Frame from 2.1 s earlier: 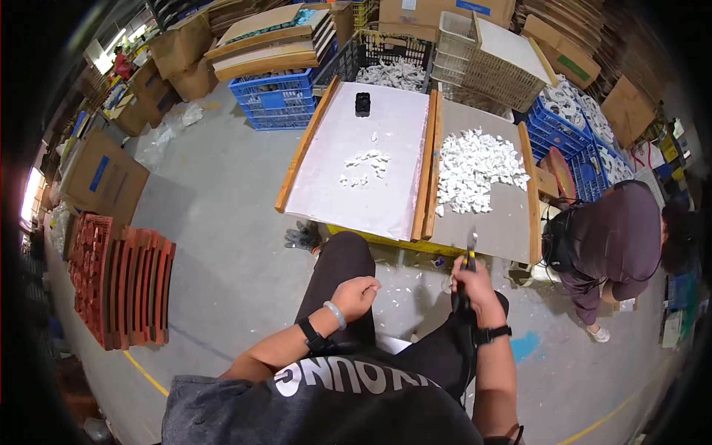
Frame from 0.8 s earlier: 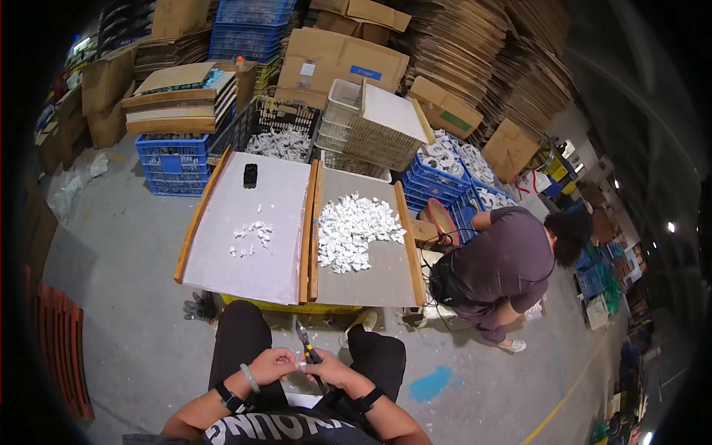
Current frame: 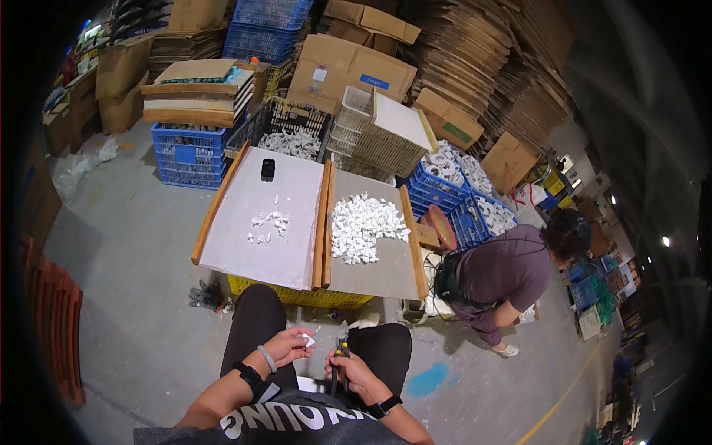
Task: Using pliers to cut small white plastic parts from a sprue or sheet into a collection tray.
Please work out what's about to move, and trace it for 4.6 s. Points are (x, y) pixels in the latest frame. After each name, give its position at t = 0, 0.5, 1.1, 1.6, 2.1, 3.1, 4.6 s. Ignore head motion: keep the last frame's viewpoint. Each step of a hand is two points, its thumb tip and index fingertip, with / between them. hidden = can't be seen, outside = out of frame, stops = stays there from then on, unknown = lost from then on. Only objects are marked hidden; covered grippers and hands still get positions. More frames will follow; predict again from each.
black and yellow pliers: (343, 353) (334, 348) hidden hidden (333, 366) (327, 343) (334, 360)
right hand: (331, 359)/(330, 355) (327, 353)/(324, 350) (327, 348)/(325, 348) (324, 359)/(321, 360) (330, 353)/(326, 354) (321, 358)/(318, 356) (340, 379)/(332, 372)

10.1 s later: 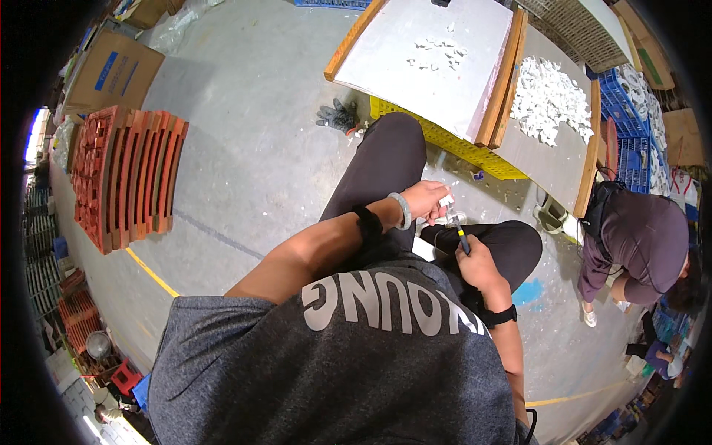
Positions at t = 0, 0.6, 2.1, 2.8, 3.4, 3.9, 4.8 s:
right hand: (462, 251)/(465, 248) (459, 253)/(459, 253) (457, 253)/(454, 246) (446, 251)/(446, 240) (455, 261)/(454, 250) stops

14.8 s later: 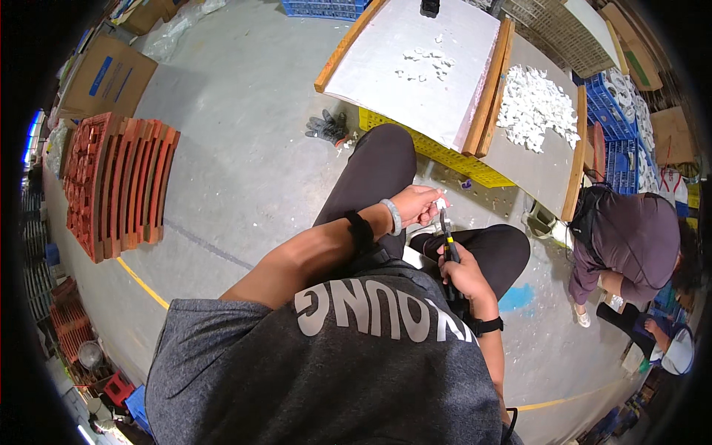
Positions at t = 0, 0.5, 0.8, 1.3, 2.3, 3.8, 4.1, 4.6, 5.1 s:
left hand: (438, 191)/(448, 205) (439, 199)/(441, 210) (436, 189)/(439, 202) (445, 201)/(446, 197) (445, 196)/(440, 202) (440, 182)/(437, 209) (439, 179)/(440, 208) (441, 182)/(440, 204) (441, 192)/(435, 170)
right hand: (446, 267)/(441, 253) (448, 262)/(446, 257) (442, 260)/(440, 251) (450, 266)/(444, 262) (450, 248)/(445, 239) (448, 243)/(444, 240) (447, 246)/(443, 246) stops

